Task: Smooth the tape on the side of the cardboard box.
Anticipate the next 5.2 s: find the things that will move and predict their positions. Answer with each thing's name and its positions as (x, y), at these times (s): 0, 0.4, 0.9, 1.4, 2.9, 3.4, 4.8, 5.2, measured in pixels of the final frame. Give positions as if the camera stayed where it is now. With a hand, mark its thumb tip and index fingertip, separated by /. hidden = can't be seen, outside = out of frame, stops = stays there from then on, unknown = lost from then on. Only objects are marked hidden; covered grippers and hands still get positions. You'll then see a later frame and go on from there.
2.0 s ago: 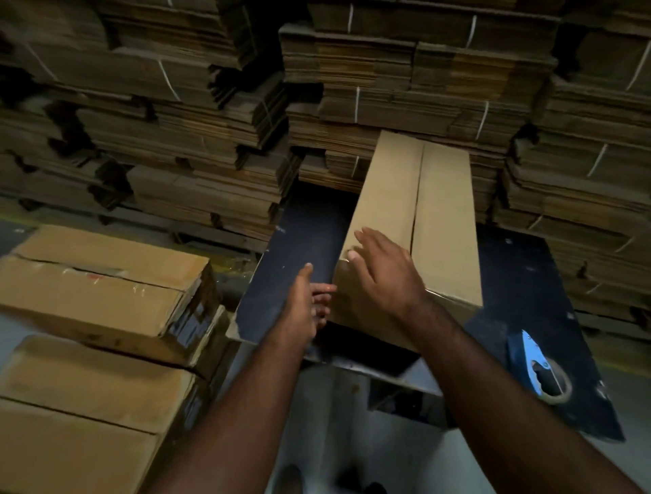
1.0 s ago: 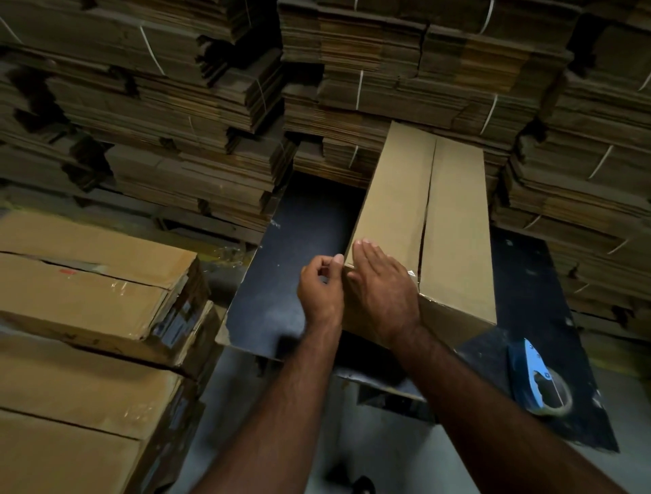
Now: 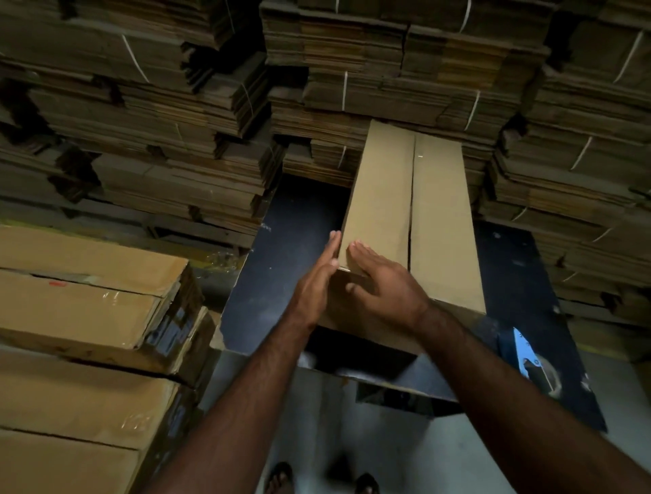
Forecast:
long brown cardboard box: (409, 234) (415, 231) (417, 237) (420, 239) (444, 245) (451, 241) (440, 243) (423, 257)
left hand: (338, 263)/(339, 239) (356, 274)/(355, 243) (363, 280)/(370, 249) (366, 283)/(381, 253) (476, 308)/(456, 268) (501, 307)/(481, 277) (405, 241)/(375, 213) (391, 273)/(349, 236)
right hand: (353, 285)/(354, 245) (374, 296)/(373, 261) (392, 291)/(399, 262) (415, 297)/(422, 268) (482, 326)/(496, 278) (494, 324)/(498, 331) (481, 264)/(505, 241) (465, 268)/(496, 263)

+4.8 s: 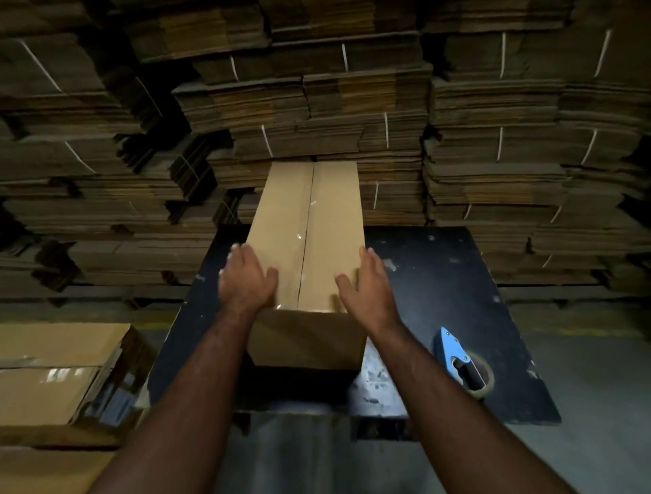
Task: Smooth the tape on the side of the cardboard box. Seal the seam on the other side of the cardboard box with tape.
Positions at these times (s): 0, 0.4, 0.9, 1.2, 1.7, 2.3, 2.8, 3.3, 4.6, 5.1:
long brown cardboard box: (307, 260) (296, 276) (267, 291) (238, 276) (235, 270) (251, 258) (321, 247) (300, 278) (341, 258) (342, 258)
blue tape dispenser: (464, 365) (464, 365) (464, 365) (464, 365) (464, 365) (464, 365) (464, 365) hidden (452, 372) (456, 357)
left hand: (275, 265)/(248, 245) (265, 298)/(228, 271) (249, 250)/(223, 242) (243, 244)/(226, 222) (258, 306)/(259, 286) (216, 247)/(186, 256) (291, 227)/(281, 221) (266, 298)/(263, 267) (390, 311)/(371, 283) (388, 312)/(372, 277)
right hand: (341, 271)/(367, 245) (334, 278)/(372, 267) (306, 267)/(338, 277) (236, 289)/(261, 313) (219, 230)/(225, 209) (235, 207)/(244, 191) (355, 226)/(363, 215) (347, 274)/(362, 255) (439, 329)/(451, 321) (444, 372)/(462, 354)

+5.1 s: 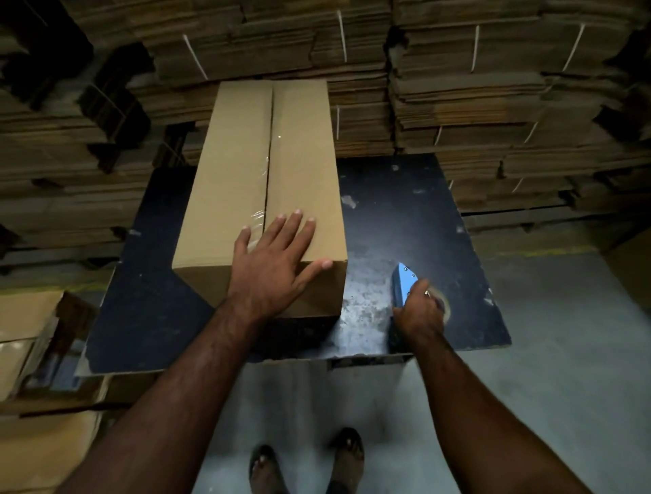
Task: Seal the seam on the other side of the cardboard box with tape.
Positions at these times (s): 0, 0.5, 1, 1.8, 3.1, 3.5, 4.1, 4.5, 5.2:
long brown cardboard box: (267, 199) (271, 209) (274, 215) (274, 215) (274, 215) (274, 215) (274, 215) (274, 215) (262, 203)
blue tape dispenser: (415, 292) (429, 186) (296, 221) (315, 243) (285, 198) (254, 233) (229, 253) (198, 246) (202, 245)
left hand: (325, 258)/(309, 219) (330, 247)/(313, 224) (202, 132)/(230, 196) (258, 195)/(266, 211) (209, 174)/(209, 190) (167, 225)/(168, 238) (164, 254)/(167, 269) (141, 242)/(144, 258) (156, 293)/(135, 242)
right hand: (399, 310)/(418, 290) (418, 185)/(438, 158) (291, 222)/(290, 223) (294, 263)/(300, 223) (287, 237)/(280, 169) (239, 256)/(240, 210) (195, 273)/(206, 228) (157, 265)/(181, 218) (161, 264)/(183, 221)

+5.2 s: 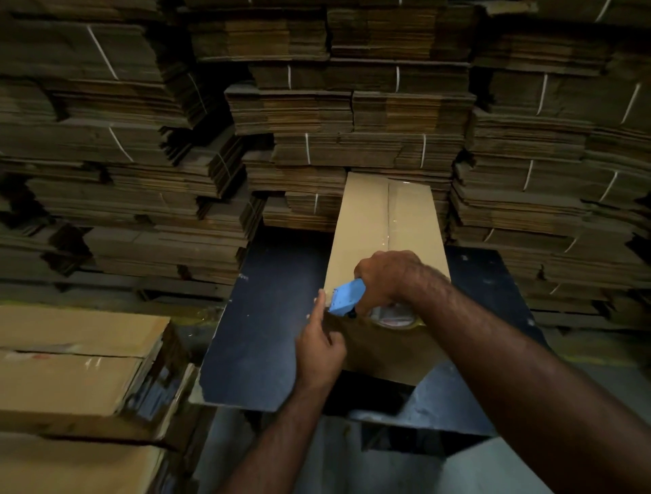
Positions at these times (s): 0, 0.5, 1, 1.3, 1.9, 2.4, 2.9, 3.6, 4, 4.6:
long brown cardboard box: (384, 273) (386, 271) (385, 268) (383, 268) (383, 265) (385, 263) (391, 264) (397, 266) (401, 267) (405, 263)
blue tape dispenser: (366, 301) (373, 301) (389, 301) (424, 305) (448, 305) (455, 310) (481, 318) (474, 330) (493, 331) (528, 350)
left hand: (331, 334)/(320, 291) (325, 324)/(325, 287) (343, 319)/(344, 290) (341, 315)/(348, 289) (368, 324)/(372, 292) (404, 341)/(411, 300) (437, 346)/(429, 299) (444, 342)/(443, 316) (441, 334)/(445, 318) (433, 327)/(441, 312)
right hand: (353, 312)/(360, 280) (365, 311)/(355, 280) (390, 307)/(380, 279) (429, 314)/(410, 286) (457, 317)/(436, 285) (462, 324)/(443, 291) (494, 330)/(469, 292) (498, 342)/(479, 304) (514, 347)/(498, 312) (539, 362)/(542, 331)

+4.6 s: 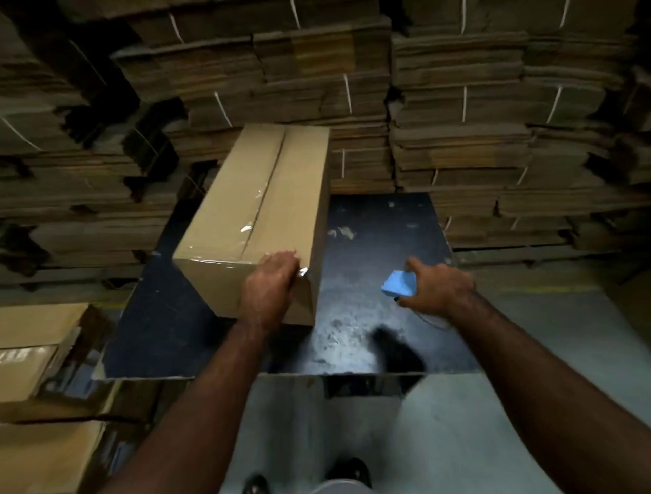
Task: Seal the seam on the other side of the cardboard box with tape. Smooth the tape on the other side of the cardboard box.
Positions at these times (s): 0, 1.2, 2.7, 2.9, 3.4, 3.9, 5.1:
long brown cardboard box: (259, 219) (244, 221) (217, 214) (216, 213) (220, 212) (228, 213) (227, 211)
blue tape dispenser: (408, 290) (424, 318) stops
left hand: (288, 280)/(294, 264) (168, 274)/(174, 278) (183, 279)/(178, 263) (180, 264)/(175, 267) (176, 269)/(172, 266) (183, 295)/(190, 259) (187, 257)/(192, 227)
right hand: (395, 301)/(410, 269) (291, 249)/(293, 240) (197, 278)/(188, 229) (197, 273)/(188, 229) (201, 276)/(186, 228) (198, 280)/(185, 228) (190, 256)/(213, 231)

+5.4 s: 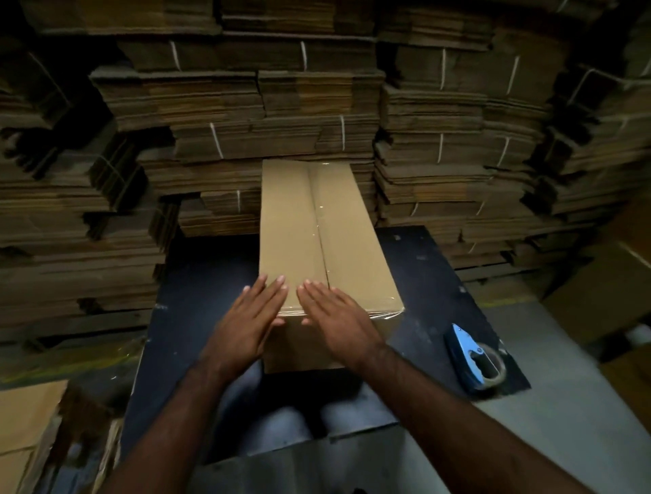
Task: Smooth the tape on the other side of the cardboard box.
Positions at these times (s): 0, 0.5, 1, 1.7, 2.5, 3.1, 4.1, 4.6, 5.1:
long brown cardboard box: (322, 265) (324, 262) (329, 262) (338, 259) (343, 258) stops
left hand: (281, 317)/(283, 289) (287, 323)/(287, 289) (298, 323)/(295, 291) (348, 308)/(331, 278) (372, 314)/(355, 282) (409, 308)/(384, 278) (405, 309)/(387, 278) (401, 302)/(385, 283) (375, 337)/(384, 292)
right hand: (306, 318)/(303, 294) (321, 316)/(326, 291) (339, 320)/(338, 288) (375, 302)/(369, 276) (392, 325)/(395, 275) (413, 296)/(407, 303) (405, 295)/(404, 299) (441, 278)/(420, 288) (423, 269)/(380, 284)

